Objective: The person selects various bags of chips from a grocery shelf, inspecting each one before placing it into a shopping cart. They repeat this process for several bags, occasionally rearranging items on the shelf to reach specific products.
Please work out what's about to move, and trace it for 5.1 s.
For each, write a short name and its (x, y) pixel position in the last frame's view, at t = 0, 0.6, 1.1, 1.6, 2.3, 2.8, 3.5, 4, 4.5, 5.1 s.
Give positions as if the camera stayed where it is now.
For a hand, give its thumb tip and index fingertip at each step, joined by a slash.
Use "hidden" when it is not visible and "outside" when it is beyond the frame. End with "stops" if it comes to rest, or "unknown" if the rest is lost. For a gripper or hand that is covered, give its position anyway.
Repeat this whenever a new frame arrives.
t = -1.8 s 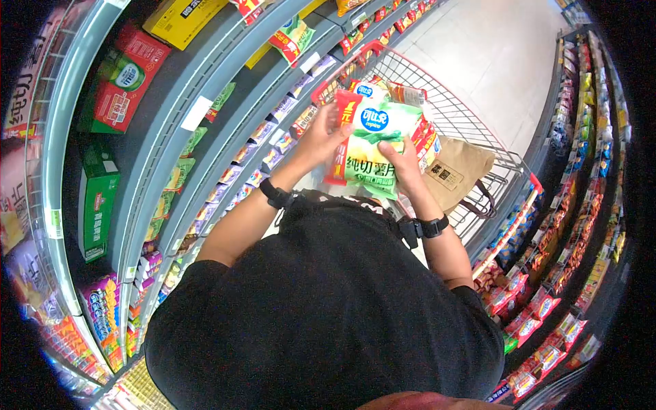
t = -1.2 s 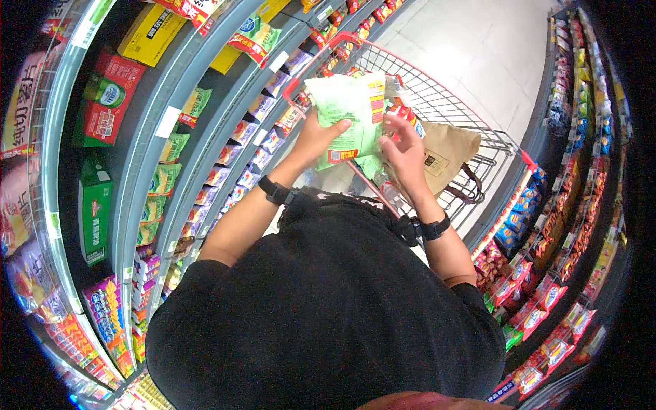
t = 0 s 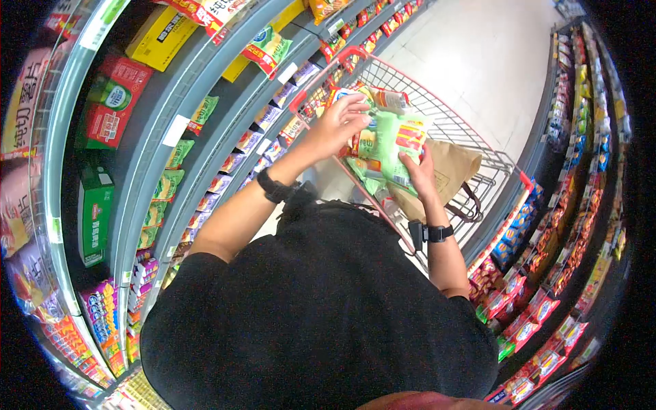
green Copico chip bag: (396, 150) (306, 149) stops
white and red Copico chip bag: hidden hidden hidden outside outside outside (190, 0) (347, 106) (392, 147) (376, 157)
right hand: (401, 155)/(415, 140) (383, 139)/(386, 128) (377, 144)/(379, 133) (377, 145)/(381, 134) (368, 148)/(370, 140) (372, 148)/(376, 140) (375, 152)/(376, 142) (368, 139)/(370, 109) (391, 153)/(399, 146) (398, 171)/(392, 153)

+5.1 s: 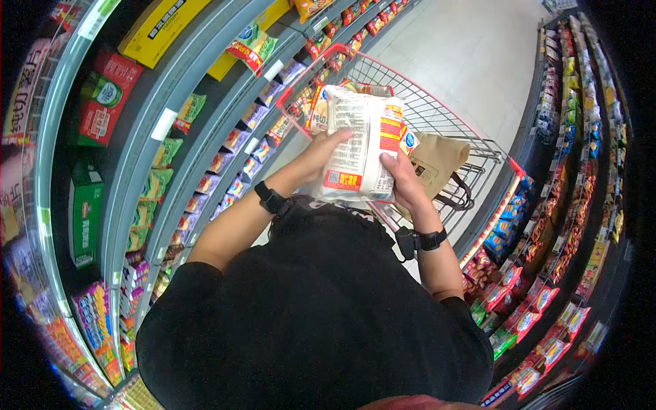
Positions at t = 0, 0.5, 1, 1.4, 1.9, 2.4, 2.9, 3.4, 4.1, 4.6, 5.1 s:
white and red Copico chip bag: (361, 145) (375, 148) (377, 150) (406, 148) (382, 110) (352, 77) stops
green Copico chip bag: (252, 47) (252, 47) (252, 47) (252, 47) (252, 47) (259, 52) (257, 47) (357, 132) (361, 129) (372, 143) (373, 140)
left hand: (351, 133)/(358, 131) (379, 140)/(370, 134) (385, 143)/(377, 136) (323, 97)/(312, 92) (237, 59)/(228, 60) (239, 49)/(227, 55) (230, 44)/(229, 44) (344, 105)/(345, 95) (365, 131)/(361, 116) (379, 129)/(373, 120) (382, 121)/(382, 114)
right hand: (382, 153)/(375, 138) (400, 149)/(388, 144) (403, 158)/(394, 147) (408, 154)/(417, 140) (377, 111)/(387, 91) (334, 84)/(338, 78) (358, 129)/(360, 123) (376, 128)/(367, 120) (392, 161)/(401, 132) (401, 153)/(392, 144) (404, 142)/(390, 137)

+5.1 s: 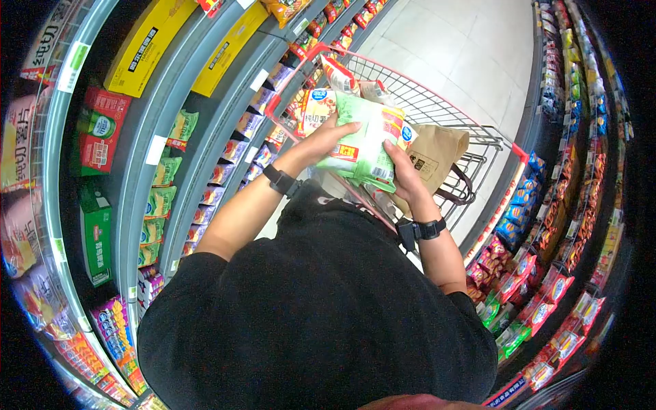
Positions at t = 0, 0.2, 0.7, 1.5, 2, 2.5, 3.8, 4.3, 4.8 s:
green Copico chip bag: (362, 140) (358, 135) (353, 114) (308, 85) stops
white and red Copico chip bag: outside outside outside outside outside (368, 110) (190, 244) (191, 260) (189, 260)
left hand: (359, 123)/(362, 115) (351, 117)/(353, 110) (223, 2)/outside outside outside (352, 111)/(349, 87) (198, 261)/(181, 245) (181, 277)/(183, 257) (187, 284)/(177, 256)
right hand: (385, 142)/(373, 138) (374, 135)/(365, 131) (339, 115)/(352, 103) (338, 122)/(339, 118) (350, 135)/(351, 129) (378, 131)/(384, 109) (202, 262)/(193, 239) (186, 261)/(187, 244) (180, 258)/(182, 241)

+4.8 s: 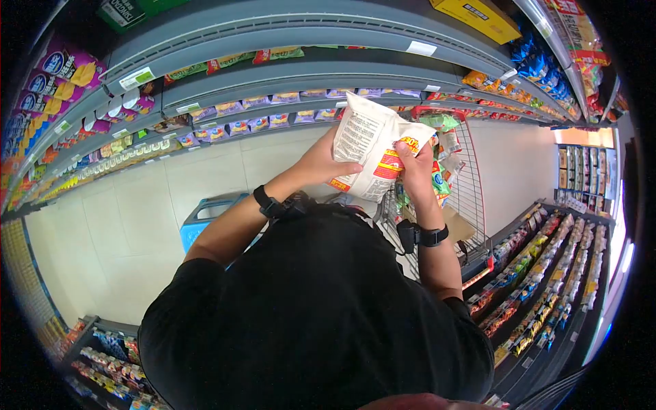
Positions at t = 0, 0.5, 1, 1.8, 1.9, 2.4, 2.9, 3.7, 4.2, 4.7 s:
white and red Copico chip bag: (375, 148) (376, 155) (368, 160) (363, 152) (368, 150) (384, 136) (440, 173) (444, 156) (435, 152) (435, 152)
left hand: (363, 169)/(359, 127) (359, 179)/(360, 132) (349, 175)/(350, 137) (358, 138)/(359, 137) (361, 138)/(358, 133) (405, 155)/(392, 132) (455, 181)/(443, 172) (393, 156)/(386, 148) (183, 81)/(179, 80) (160, 62)/(156, 60)
right hand: (398, 142)/(400, 130) (403, 151)/(403, 141) (398, 138)/(398, 131) (380, 148)/(370, 144) (384, 149)/(378, 141) (413, 176)/(416, 149) (458, 189)/(451, 181) (453, 165)/(452, 161) (399, 143)/(401, 135) (369, 145)/(368, 141)

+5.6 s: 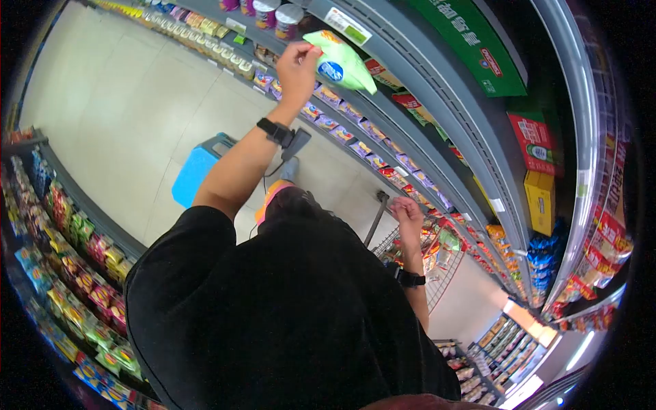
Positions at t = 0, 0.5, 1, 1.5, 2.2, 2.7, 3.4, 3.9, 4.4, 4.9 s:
green Copico chip bag: (340, 61) (390, 178) (416, 247) (437, 267) (431, 280) (429, 288) (417, 287) (418, 269) (426, 262) (430, 269)
left hand: (317, 50)/(314, 49) (384, 170)/(379, 162) (443, 266)/(444, 247) (444, 295)/(459, 278) (455, 301)/(456, 287) (445, 300)/(453, 285) (432, 303)/(434, 293) (429, 273)/(427, 264) (410, 208)/(409, 201) (404, 80)/(397, 74)
right hand: (398, 206)/(399, 198) (379, 210)/(399, 185) (444, 273)/(442, 254) (450, 288)/(451, 279) (449, 305)/(445, 294) (441, 306)/(442, 302) (430, 308)/(429, 300) (435, 290)/(431, 283) (432, 275)/(429, 270) (424, 252)/(426, 249)

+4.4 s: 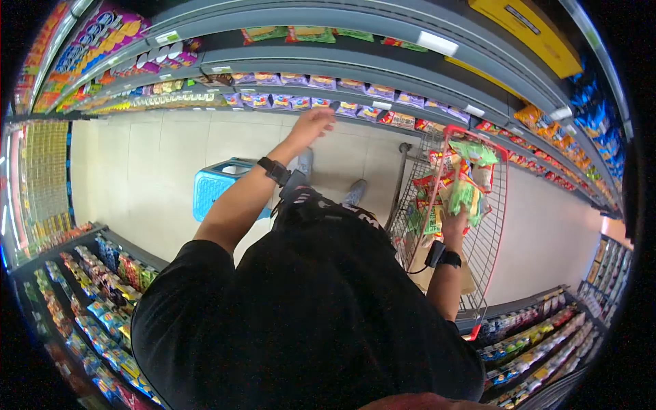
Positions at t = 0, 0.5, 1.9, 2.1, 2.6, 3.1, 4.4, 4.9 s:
green Copico chip bag: hidden hidden (244, 82) (267, 83) (343, 117) (362, 105) (480, 208) (464, 244)
left hand: (331, 117)/(333, 113) (239, 25)/(238, 26) (225, 63)/(221, 62) (247, 76)/(251, 50) (317, 91)/(318, 71) (353, 116)/(353, 89) (468, 215)/(472, 187) (472, 237)/(465, 228)
right hand: (463, 203)/(458, 198) (408, 167)/(415, 164) (244, 107)/(259, 83) (282, 96)/(296, 84) (348, 119)/(360, 111) (378, 147)/(393, 125) (474, 219)/(483, 211) (464, 259)/(461, 249)

